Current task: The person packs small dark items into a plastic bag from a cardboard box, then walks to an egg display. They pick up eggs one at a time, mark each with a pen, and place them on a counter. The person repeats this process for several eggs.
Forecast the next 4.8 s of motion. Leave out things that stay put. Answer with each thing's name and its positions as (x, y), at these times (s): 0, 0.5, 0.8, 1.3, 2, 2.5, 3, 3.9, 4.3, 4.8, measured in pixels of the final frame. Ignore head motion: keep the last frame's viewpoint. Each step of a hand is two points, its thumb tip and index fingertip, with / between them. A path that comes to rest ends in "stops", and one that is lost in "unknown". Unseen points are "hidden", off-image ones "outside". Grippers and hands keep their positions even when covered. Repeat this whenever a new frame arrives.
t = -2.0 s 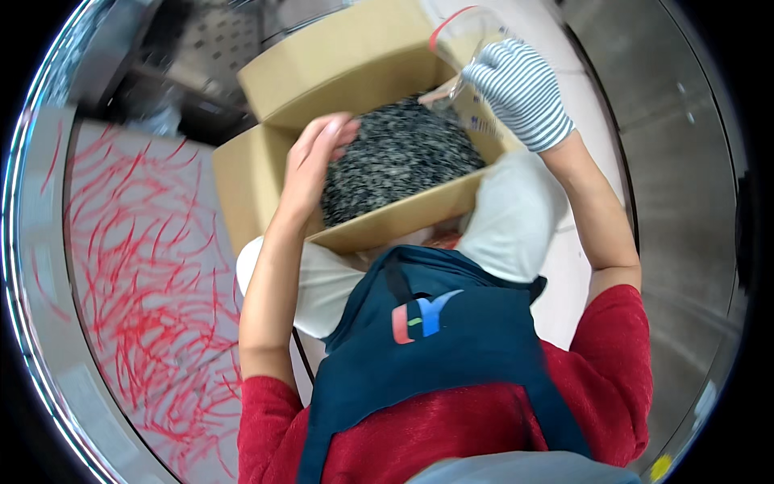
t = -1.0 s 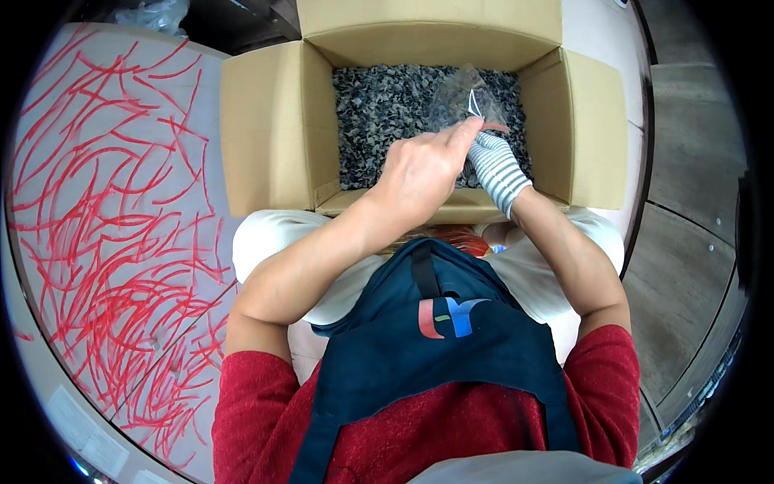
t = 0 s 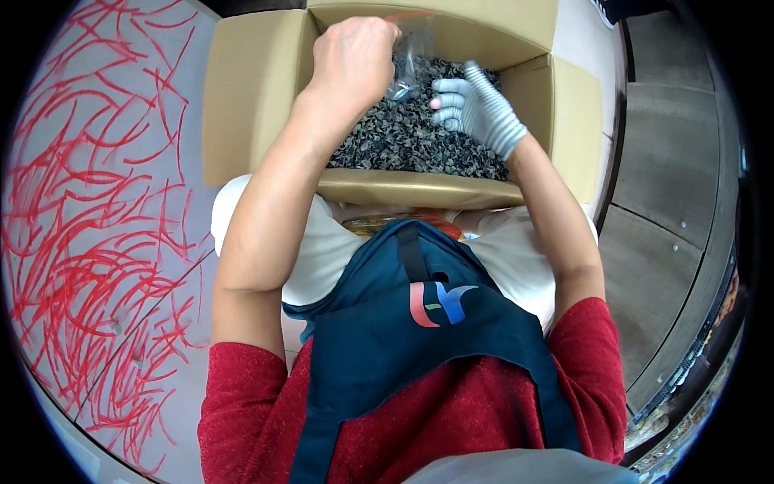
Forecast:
clear plastic bag: (410, 58) (408, 18) (408, 17) (400, 24) (435, 71) (442, 59) (438, 56) (417, 56) stops
thin red peel-off strip: (409, 16) outside outside hidden hidden (436, 22) (430, 26) (421, 32) (409, 29) (408, 17)
left hand: (377, 56)/(388, 37) (362, 48)/(381, 30) (363, 43)/(381, 26) (364, 39)/(379, 20) (421, 64)/(428, 39) (407, 69)/(418, 25) (421, 70)/(423, 24) (388, 71)/(397, 38) (383, 58)/(389, 54) (383, 69)/(397, 21)
right hand: (464, 64)/(435, 88) (355, 164)/(347, 128) (365, 166)/(365, 134) (388, 168)/(385, 145) (472, 42)/(448, 35) (457, 15)/(441, 20) outside/(437, 13) (398, 166)/(402, 132) (408, 167)/(413, 146) (422, 129)/(423, 127)

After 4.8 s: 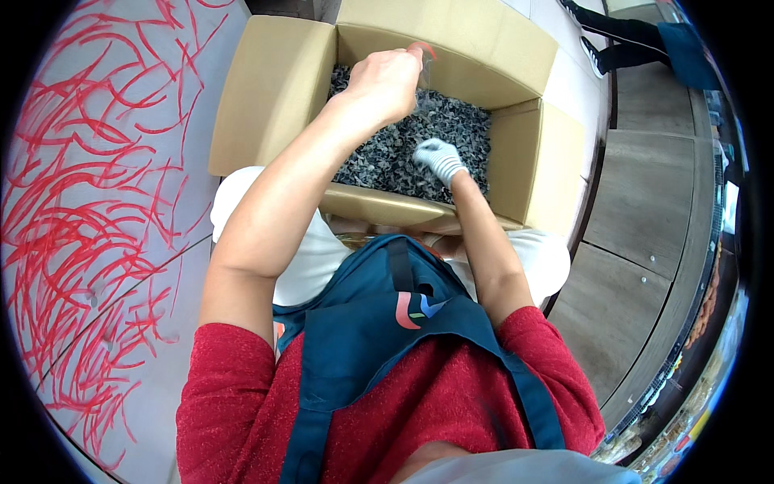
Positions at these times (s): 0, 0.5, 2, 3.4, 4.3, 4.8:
clear plastic bag: (426, 82) (436, 98) (436, 101) (426, 84) (426, 93) (439, 100)
thin red peel-off strip: (427, 50) (439, 65) (424, 29) hidden (432, 50) hidden
left hand: (397, 92)/(416, 51) (402, 102)/(427, 69) (411, 85)/(426, 48) (397, 81)/(416, 47) (391, 92)/(414, 48) (415, 111)/(429, 58)
right hand: (414, 154)/(415, 153) (461, 86)/(448, 82) (469, 97)/(440, 84) (435, 197)/(450, 176) (452, 138)/(452, 131) (450, 64)/(440, 62)

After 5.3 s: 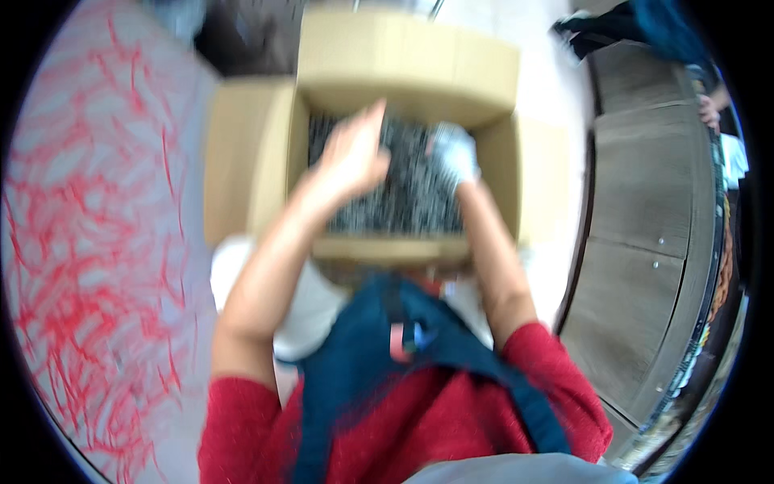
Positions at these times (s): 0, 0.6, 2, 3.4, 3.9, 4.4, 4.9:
clear plastic bag: (397, 145) (400, 147) (406, 137) (402, 139) (402, 140) (391, 126) (399, 130)
left hand: (374, 149)/(378, 97) (377, 158)/(386, 112) (384, 149)/(389, 95) (381, 157)/(383, 106) (382, 149)/(386, 99) (370, 136)/(375, 85) (377, 145)/(385, 94)
right hand: (433, 138)/(434, 137) (401, 213)/(413, 186) (417, 103)/(413, 99) (389, 220)/(398, 192) (397, 222)/(397, 203) (420, 191)/(423, 175) (421, 96)/(406, 96)

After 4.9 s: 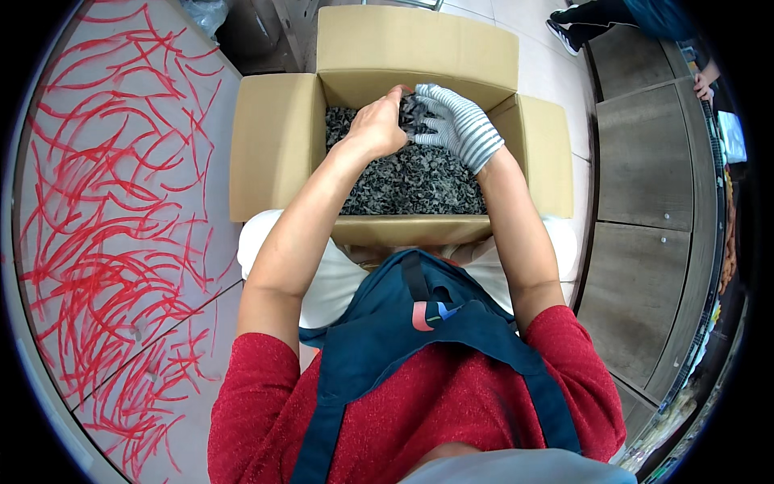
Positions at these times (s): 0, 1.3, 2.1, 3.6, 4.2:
clear plastic bag: (411, 121) (418, 125) (413, 128) (438, 104) (398, 107)
thin red peel-off strip: (408, 88) (417, 94) (414, 99) (467, 58) (376, 5)
left hand: (392, 134)/(397, 90) (394, 130)/(402, 89) (392, 135)/(399, 96) (427, 146)/(406, 57) (438, 189)/(405, 110)
right hand: (429, 88)/(415, 90) (437, 92)/(439, 81) (427, 217)/(435, 195) (455, 72)/(445, 74) (425, 182)/(426, 127)

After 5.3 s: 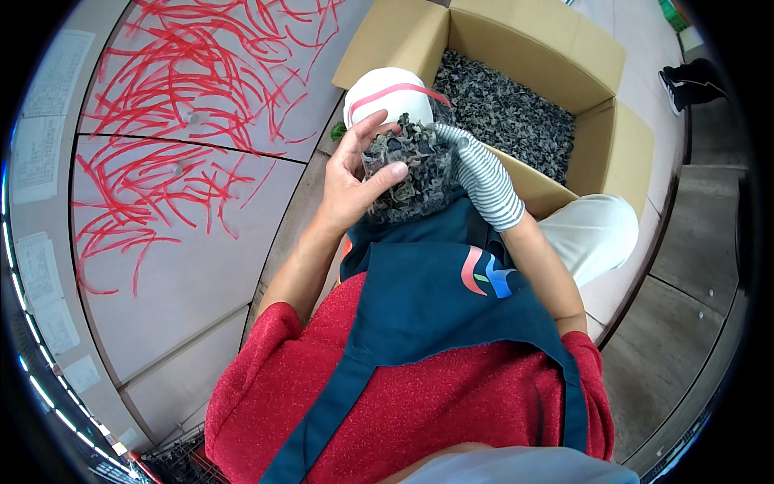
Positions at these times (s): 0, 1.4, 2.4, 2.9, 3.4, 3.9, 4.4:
clear plastic bag: (408, 167) (399, 166) (387, 169) (392, 169) (389, 171) stops
thin red peel-off strip: (398, 88) (399, 99) (292, 83) (266, 99) (247, 145) (241, 190) (258, 189)
left hand: (401, 167)/(382, 113) (373, 103)/(366, 84) (246, 40)/(254, 43) (237, 63)/(235, 52) (217, 116)/(230, 104) (189, 170)/(202, 161) (257, 201)/(268, 199)
right hand: (442, 147)/(432, 132) (432, 121)/(423, 112) (428, 128)/(421, 107) (431, 127)/(420, 120) stops

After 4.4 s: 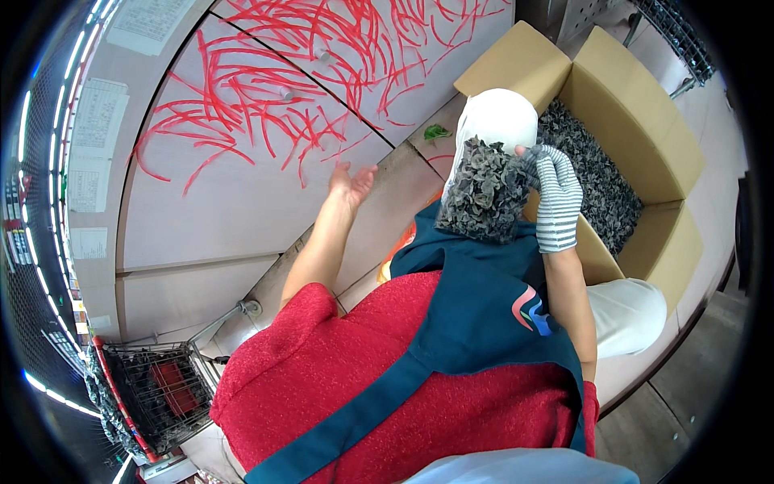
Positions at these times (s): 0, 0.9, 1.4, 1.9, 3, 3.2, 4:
clear plastic bag: (486, 186) (488, 188) (486, 191) (484, 189) (485, 189) (485, 189) (463, 176)
thin red peel-off strip: (345, 150) (315, 172) (343, 150) (339, 154) hidden hidden hidden
left hand: (340, 160)/(349, 163) (329, 191)/(324, 191) (337, 181)/(327, 183) (344, 199)/(342, 201) (458, 131)/(460, 126) (448, 137)/(454, 131) (443, 136)/(444, 124)
right hand: (542, 156)/(533, 150) (545, 159)/(535, 152) (540, 160)/(532, 155) (533, 160)/(525, 153) (531, 150)/(525, 140) (534, 156)/(528, 144) (508, 145)/(505, 141)

